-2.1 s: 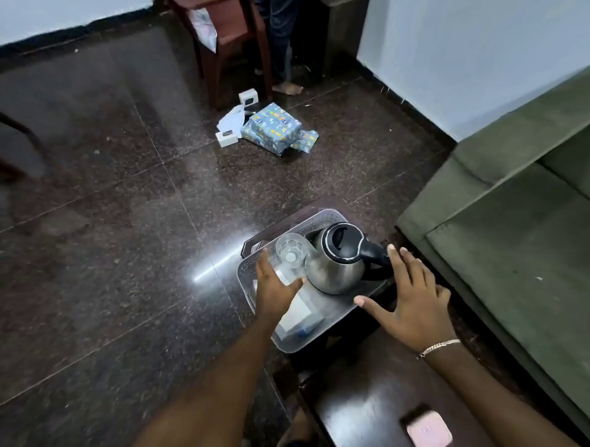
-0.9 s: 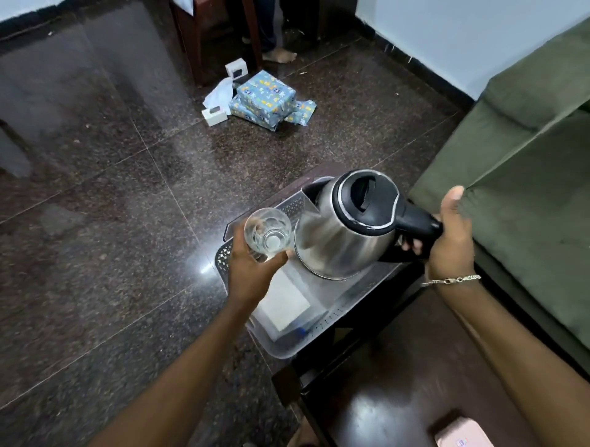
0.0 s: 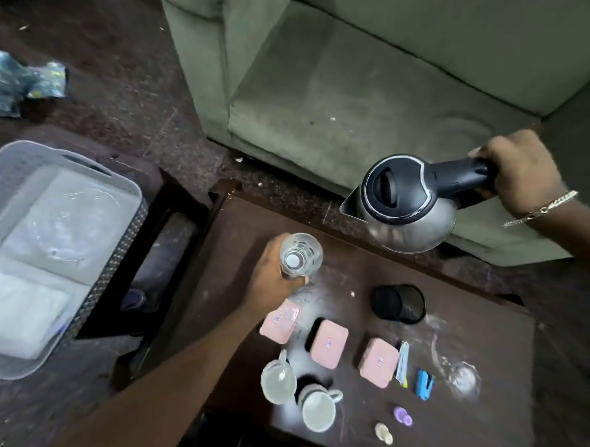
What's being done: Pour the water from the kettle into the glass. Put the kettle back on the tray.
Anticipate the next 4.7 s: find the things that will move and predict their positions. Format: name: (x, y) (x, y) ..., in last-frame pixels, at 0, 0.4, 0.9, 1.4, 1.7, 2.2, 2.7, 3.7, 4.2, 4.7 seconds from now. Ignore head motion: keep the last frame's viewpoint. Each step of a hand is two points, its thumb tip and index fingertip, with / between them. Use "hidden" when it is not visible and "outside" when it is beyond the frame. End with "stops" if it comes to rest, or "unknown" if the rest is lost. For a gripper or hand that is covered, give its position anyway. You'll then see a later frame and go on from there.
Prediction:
steel electric kettle: (406, 203) (413, 234) (403, 241) (402, 245) (401, 247) (400, 247) (407, 244) (390, 210) (220, 167) (10, 168)
clear drinking glass: (301, 255) (326, 259) (329, 263) (329, 263) (329, 262) (329, 262) (328, 263) stops
left hand: (305, 282)/(297, 235) (325, 284)/(324, 244) (327, 287)/(326, 248) (327, 287)/(325, 248) (328, 287)/(325, 248) (327, 287)/(324, 248) (330, 293)/(318, 242) (287, 273)/(259, 217) (161, 237)/(118, 163) outside
right hand: (480, 158)/(468, 166) (437, 196)/(458, 216) (410, 209)/(437, 225) (403, 213)/(435, 229) (400, 216)/(431, 229) (399, 216)/(429, 229) (416, 209)/(443, 227) (464, 168)/(448, 187) (310, 101)/(294, 118) (78, 104)/(70, 146)

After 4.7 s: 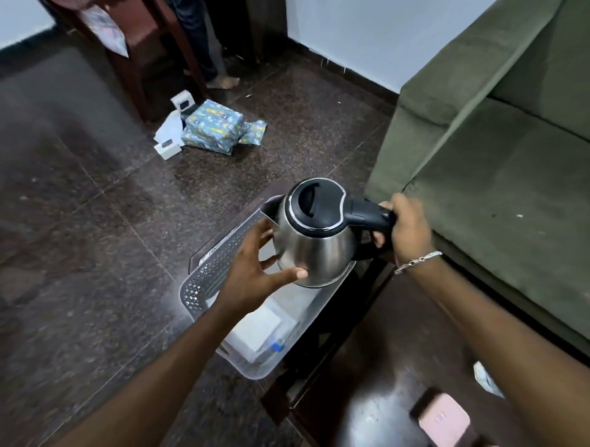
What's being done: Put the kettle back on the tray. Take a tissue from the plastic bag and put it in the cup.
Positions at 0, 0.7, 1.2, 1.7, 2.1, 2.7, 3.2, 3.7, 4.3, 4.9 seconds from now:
steel electric kettle: (317, 232) (292, 247) stops
clear zip bag with blue seal: (258, 332) (258, 332) (258, 332) (242, 313) (249, 312) (397, 345) (541, 380) outside outside outside
white folded tissue: (254, 329) (254, 329) (254, 329) (254, 329) (267, 306) (432, 348) (517, 346) (582, 375) outside outside
left hand: (305, 271)/(275, 217) (284, 282)/(256, 239) (243, 303)/(224, 261) (237, 301)/(221, 307) (224, 253)/(225, 283) (352, 336)/(355, 329) (586, 389)/(558, 387) outside outside outside
right hand: (383, 202)/(375, 233) (343, 220)/(338, 245) (346, 231)/(344, 239) (236, 348)/(254, 306) (272, 318)/(266, 308) (432, 364)/(417, 350) outside outside outside outside

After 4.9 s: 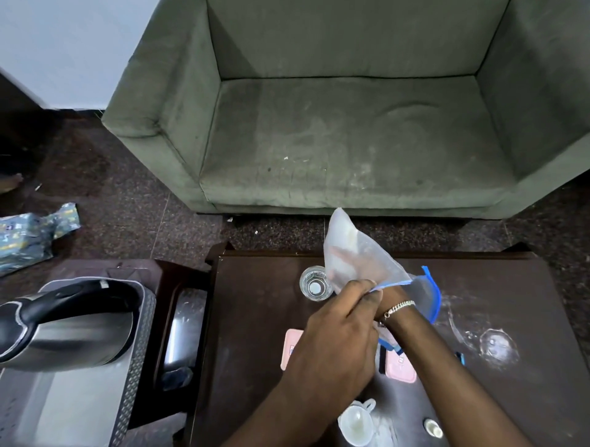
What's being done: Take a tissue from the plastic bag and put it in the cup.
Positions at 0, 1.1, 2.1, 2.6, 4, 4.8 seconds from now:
clear zip bag with blue seal: (373, 272) (321, 281) (319, 286) (320, 284) (319, 290) (300, 275)
white folded tissue: (346, 244) (379, 275) (424, 291) (404, 291) (404, 292) (402, 298)
left hand: (366, 320)/(379, 290) (299, 284)/(304, 269) (294, 283)/(297, 268) (294, 280)/(299, 266) (297, 279)/(299, 269) (281, 253)/(286, 266)
right hand: (337, 291)/(334, 276) (391, 265)/(414, 210) (433, 286)/(434, 279) (414, 288)/(414, 284) (412, 298)/(417, 287) (297, 342)/(335, 250)

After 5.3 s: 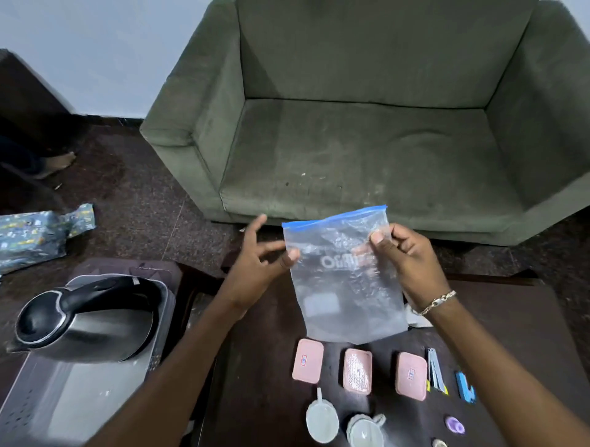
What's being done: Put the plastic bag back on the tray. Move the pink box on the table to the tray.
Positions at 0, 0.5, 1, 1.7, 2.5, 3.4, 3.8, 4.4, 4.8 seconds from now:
clear zip bag with blue seal: (346, 275) (352, 281) (357, 295) (180, 351) (84, 409) (79, 428) stops
small pink box: (357, 371) (357, 371) (357, 371) (357, 371) (357, 371) (357, 371) (357, 371) (356, 371) (341, 359)
left hand: (303, 253)/(270, 217) (324, 277)/(302, 241) (321, 277)/(324, 265) (143, 330)/(131, 339) (65, 418)/(64, 396) (148, 394)/(139, 346) (277, 376)/(273, 322) (307, 384)/(318, 336) (295, 374)/(306, 330)
right hand: (372, 234)/(369, 246) (383, 272)/(404, 230) (395, 283)/(388, 271) (219, 322)/(214, 317) (113, 410)/(112, 405) (170, 382)/(184, 335) (306, 368)/(307, 329) (359, 403)/(356, 356) (342, 387)/(342, 342)

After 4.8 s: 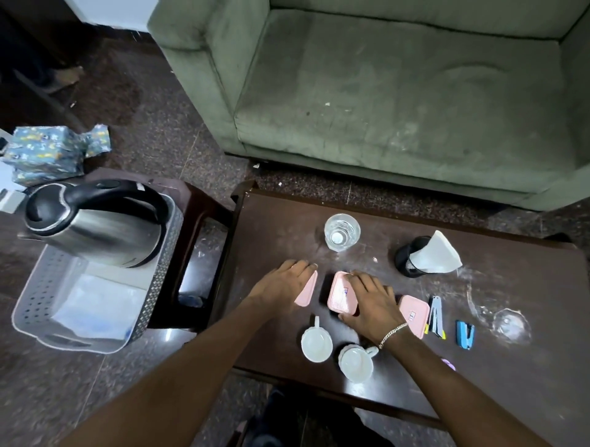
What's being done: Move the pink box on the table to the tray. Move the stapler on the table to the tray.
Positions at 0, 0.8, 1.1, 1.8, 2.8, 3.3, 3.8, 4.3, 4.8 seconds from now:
small pink box: (305, 288) (92, 293) (86, 309) (100, 305) stops
small pink box: (343, 293) (125, 278) (105, 305) (122, 309) stops
small pink box: (414, 314) (414, 314) (414, 314) (414, 314) (414, 314) (412, 320) (400, 307) (327, 289) (118, 281)
white and yellow stapler: (435, 317) (435, 317) (435, 317) (435, 317) (435, 317) (435, 317) (437, 307) (368, 293) (185, 284)
left hand: (295, 300)/(311, 262) (80, 318)/(99, 259) (77, 335)/(95, 279) (92, 333)/(110, 271) (326, 337)/(332, 279) (404, 340)/(424, 289) (391, 322)/(407, 280) (320, 306)/(333, 259) (113, 314)/(123, 251)
right hand: (340, 317)/(346, 277) (110, 312)/(123, 258) (87, 329)/(112, 287) (112, 331)/(126, 281) (356, 310)/(370, 281) (446, 320)/(452, 307) (431, 315)/(440, 314) (361, 297)/(377, 302) (175, 284)/(189, 277)

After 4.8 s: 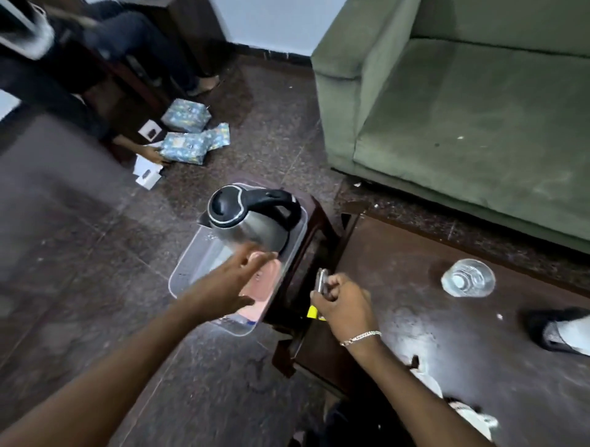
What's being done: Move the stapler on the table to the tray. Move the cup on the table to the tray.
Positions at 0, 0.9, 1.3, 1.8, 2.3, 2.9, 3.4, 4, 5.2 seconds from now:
small pink box: (262, 277) (207, 280) (208, 275) (213, 276) (213, 276) (213, 276) (213, 276) (213, 276) hidden
white and yellow stapler: (318, 295) (239, 305) (242, 316) (242, 313) (247, 309) stops
white cup: (427, 382) (427, 382) (427, 382) (427, 382) (427, 382) (427, 382) (426, 391) (422, 390) (209, 260)
white cup: (473, 421) (473, 421) (473, 421) (473, 421) (473, 421) (473, 421) (462, 423) (456, 420) (261, 267)
left hand: (252, 304)/(273, 253) (194, 300)/(219, 256) (201, 304)/(226, 250) (211, 313)/(237, 260) (202, 330)/(234, 266) (365, 338)/(366, 283) (432, 432)/(436, 372) (419, 410)/(430, 380) (218, 277)/(203, 251)
right hand: (312, 294)/(323, 290) (242, 294)/(252, 279) (247, 294)/(258, 282) (244, 287)/(257, 273) (376, 316)/(392, 298) (494, 425)/(509, 403) (454, 432)/(483, 397) (449, 439)/(476, 413) (252, 283)/(268, 256)

